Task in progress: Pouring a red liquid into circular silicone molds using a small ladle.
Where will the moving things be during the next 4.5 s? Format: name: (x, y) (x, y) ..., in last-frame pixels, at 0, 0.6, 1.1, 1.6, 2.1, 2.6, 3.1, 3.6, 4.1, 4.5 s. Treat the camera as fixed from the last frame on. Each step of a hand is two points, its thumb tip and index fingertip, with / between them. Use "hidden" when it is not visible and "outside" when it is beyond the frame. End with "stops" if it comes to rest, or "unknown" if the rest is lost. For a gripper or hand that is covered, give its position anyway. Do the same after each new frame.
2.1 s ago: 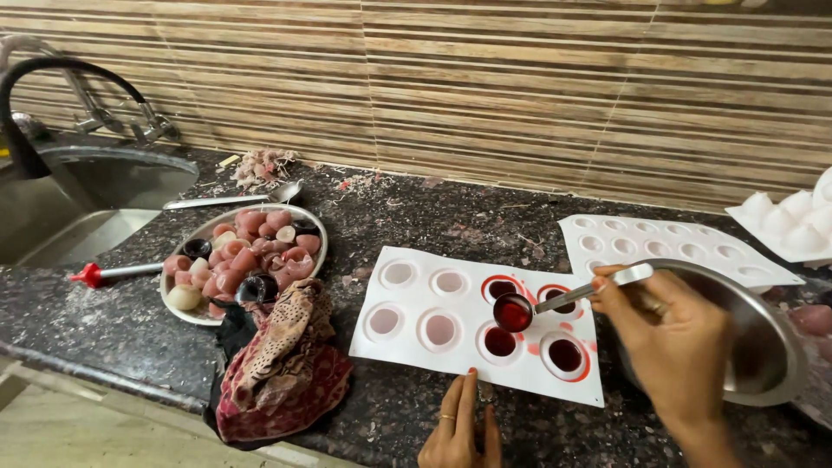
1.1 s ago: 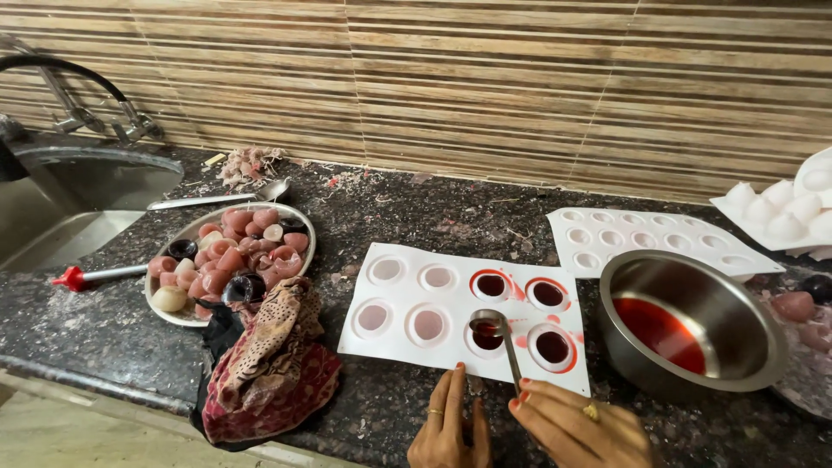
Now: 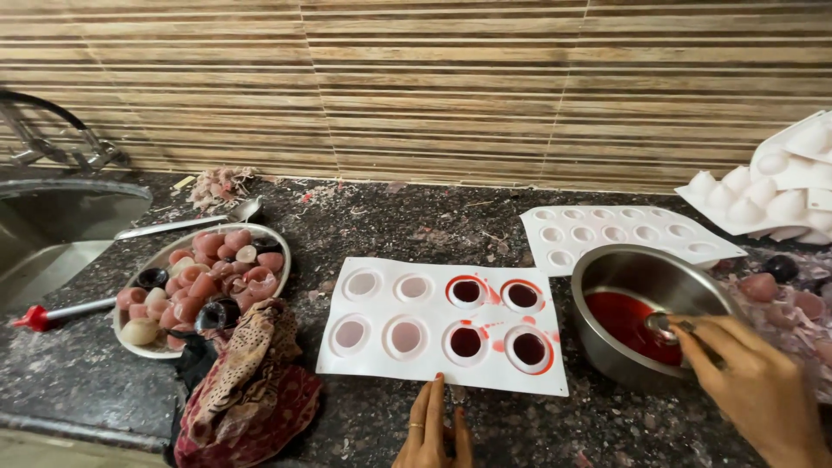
small steel ladle: (682, 328) (700, 317) (678, 270) (518, 292) (486, 329) (488, 348) (712, 283) (676, 327) (698, 325) (710, 288)
right hand: (692, 345)/(691, 332) (757, 295)/(744, 297) (740, 247)/(734, 246) (558, 279)/(557, 264) (515, 358)/(513, 353) (523, 419)/(513, 404) (755, 289)/(743, 283) (693, 347)/(688, 333) (754, 299)/(745, 302) (771, 260)/(760, 262)

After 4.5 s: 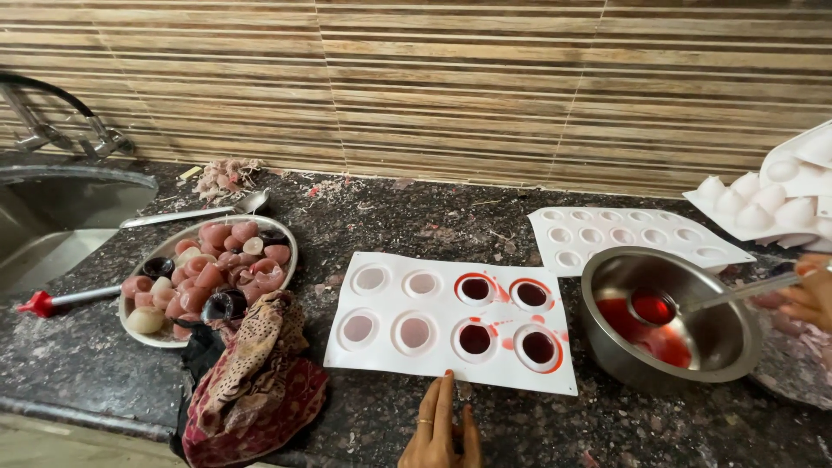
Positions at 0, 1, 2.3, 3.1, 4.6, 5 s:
small steel ladle: (722, 298) (515, 304) (699, 296) (701, 343) (510, 320) (500, 337)
right hand: (785, 271)/(773, 273) (540, 304)/(543, 294) (746, 313)/(737, 310) (720, 342)/(717, 333) (536, 333)/(541, 318) (523, 382)/(522, 373)

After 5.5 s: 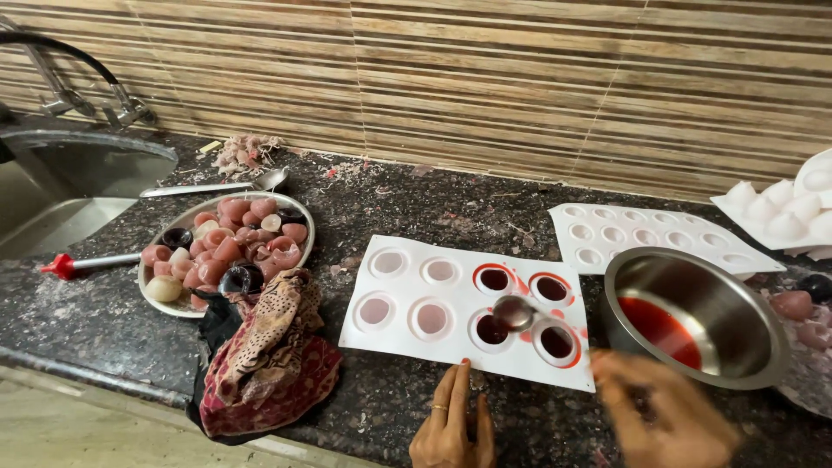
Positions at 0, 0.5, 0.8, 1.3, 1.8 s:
small steel ladle: (553, 331) (758, 331) (723, 350) (738, 347) (720, 289)
right hand: (605, 382)/(601, 372) (792, 334)/(783, 329) (734, 366)/(729, 346) (792, 332)/(782, 333) (793, 269)/(783, 268)

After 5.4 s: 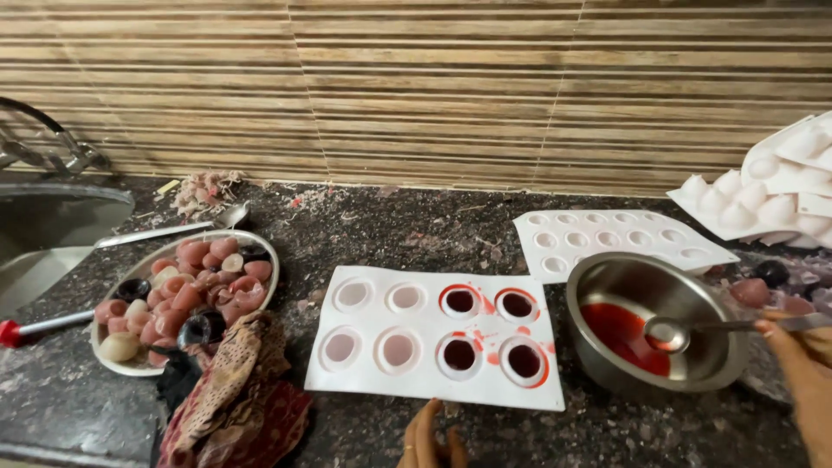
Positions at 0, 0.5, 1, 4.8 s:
small steel ladle: (728, 326) (705, 308) (678, 333) hidden
right hand: (772, 331)/(770, 329) (729, 309)/(729, 292) (710, 354)/(706, 344) unknown

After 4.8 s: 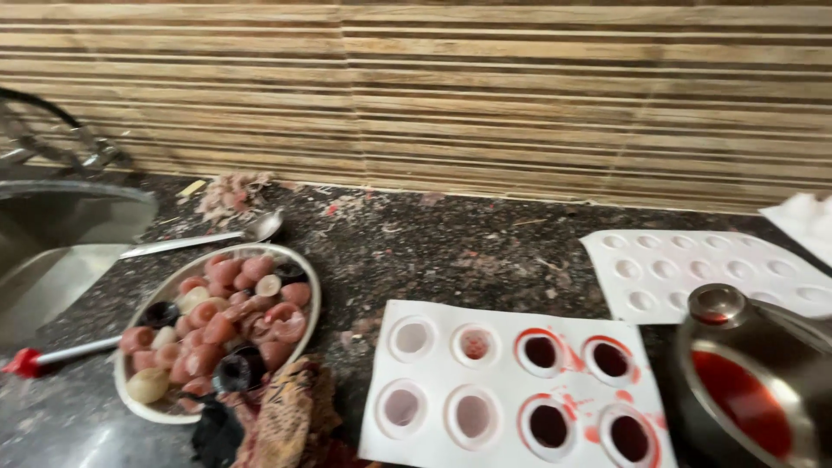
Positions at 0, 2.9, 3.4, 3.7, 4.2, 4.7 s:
steel pot: (761, 390) (761, 390) (761, 390) (761, 390) (735, 393) (730, 386)
patterned maroon and beige cloth: (279, 423) hidden outside outside outside outside

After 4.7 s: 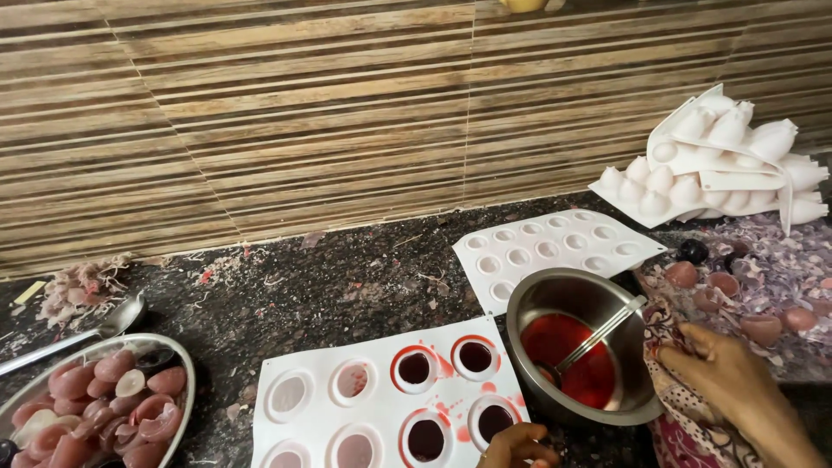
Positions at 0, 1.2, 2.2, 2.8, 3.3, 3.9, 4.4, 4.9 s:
small steel ladle: (594, 341) (594, 341) (594, 341) (540, 192) (460, 187) (352, 286) (313, 322) (302, 336)
steel pot: (591, 348) (586, 347) (613, 318) (505, 250) (424, 248) (371, 272) (340, 294) (324, 307)
patterned maroon and beige cloth: (686, 400) (691, 393) (737, 349) (636, 292) (554, 278) (498, 292) (472, 309) (459, 318)
left hand: (546, 453)/(531, 430) (500, 458)/(490, 434) (555, 325)/(556, 316) (543, 217)/(510, 201) (462, 198)/(447, 183) (336, 268)/(327, 245) (299, 336)/(296, 317) (283, 357)/(273, 340)
right hand: (664, 354)/(684, 332) (674, 345)/(666, 345) (695, 301)/(695, 288) (591, 211)/(580, 186) (495, 209)/(484, 186) (437, 227)/(428, 203) (413, 244)/(405, 225) (392, 265)/(385, 231)

